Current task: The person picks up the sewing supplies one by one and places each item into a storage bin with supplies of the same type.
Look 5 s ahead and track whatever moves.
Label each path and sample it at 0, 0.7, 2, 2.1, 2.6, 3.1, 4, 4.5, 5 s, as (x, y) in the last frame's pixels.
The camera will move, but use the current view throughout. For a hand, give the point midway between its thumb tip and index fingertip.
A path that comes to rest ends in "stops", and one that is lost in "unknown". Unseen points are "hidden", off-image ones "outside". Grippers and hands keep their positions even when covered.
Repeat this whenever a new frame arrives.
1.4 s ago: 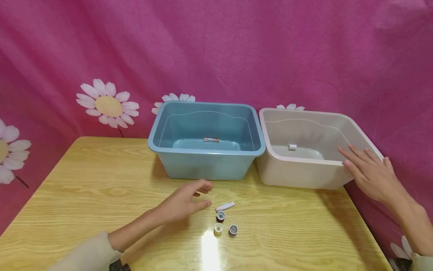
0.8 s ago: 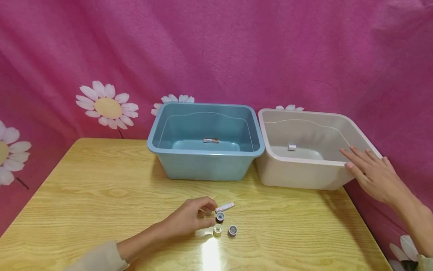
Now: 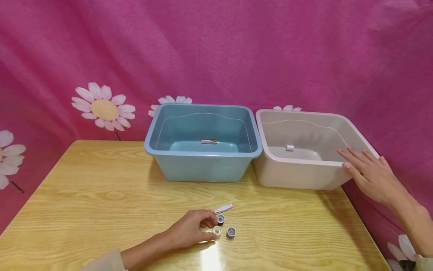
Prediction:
pale yellow thread spool: (216, 232) (216, 232) (227, 193) (229, 191) (239, 179) (250, 170) (274, 153) (288, 146) (296, 140)
left hand: (221, 228) (221, 229) (230, 192) (231, 190) (241, 178) (252, 169) (273, 154) (287, 147) (296, 140)

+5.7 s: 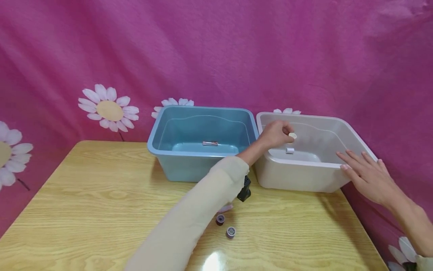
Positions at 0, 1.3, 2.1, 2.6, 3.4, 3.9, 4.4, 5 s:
pale yellow thread spool: (292, 136) (297, 140) (298, 139) (299, 142) (297, 145) hidden hidden hidden
left hand: (293, 136) (298, 139) (299, 139) (299, 141) (297, 145) (297, 144) (301, 140) (311, 144)

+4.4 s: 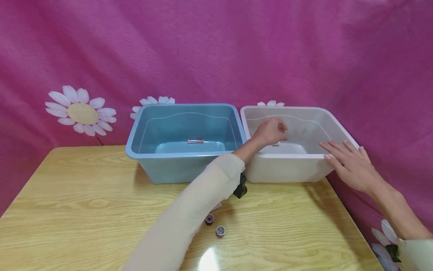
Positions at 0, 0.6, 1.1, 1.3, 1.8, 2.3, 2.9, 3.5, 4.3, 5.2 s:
left hand: (286, 133) (296, 137) (298, 142) (297, 146) (285, 162) (267, 178) (233, 185) (220, 201) (217, 215) (214, 220)

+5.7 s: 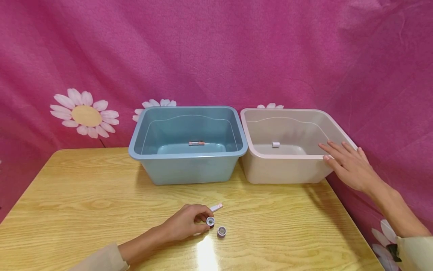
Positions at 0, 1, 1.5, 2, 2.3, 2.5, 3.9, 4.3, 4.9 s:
black thread spool: (210, 223) (213, 216) (216, 207) (221, 204) (223, 203) (224, 202) (246, 173) (261, 162) (281, 148)
left hand: (215, 220) (217, 214) (220, 206) (224, 203) (227, 202) (228, 201) (249, 174) (263, 163) (282, 149)

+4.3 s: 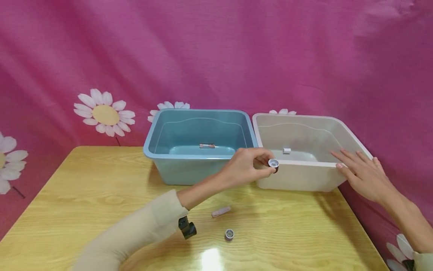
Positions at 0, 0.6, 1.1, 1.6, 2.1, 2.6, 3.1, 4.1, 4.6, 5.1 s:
black thread spool: (273, 165) (293, 152) (298, 148) (302, 144) (303, 144) (301, 143) (298, 142) stops
left hand: (275, 167) (294, 154) (299, 150) (302, 145) (303, 145) (300, 144) (298, 143) (299, 146) (297, 144) (296, 145)

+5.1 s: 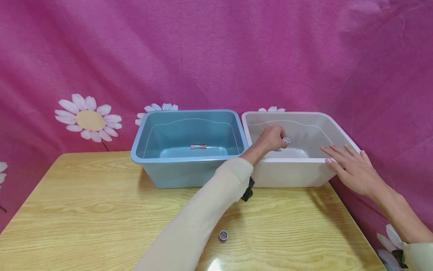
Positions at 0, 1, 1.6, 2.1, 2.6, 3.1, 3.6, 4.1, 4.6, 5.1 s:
black thread spool: (286, 142) (287, 143) (286, 143) (289, 147) (293, 152) stops
left hand: (286, 142) (285, 144) (285, 144) (285, 142) (288, 135) (299, 134) (299, 139) (289, 154) (260, 176) (239, 198)

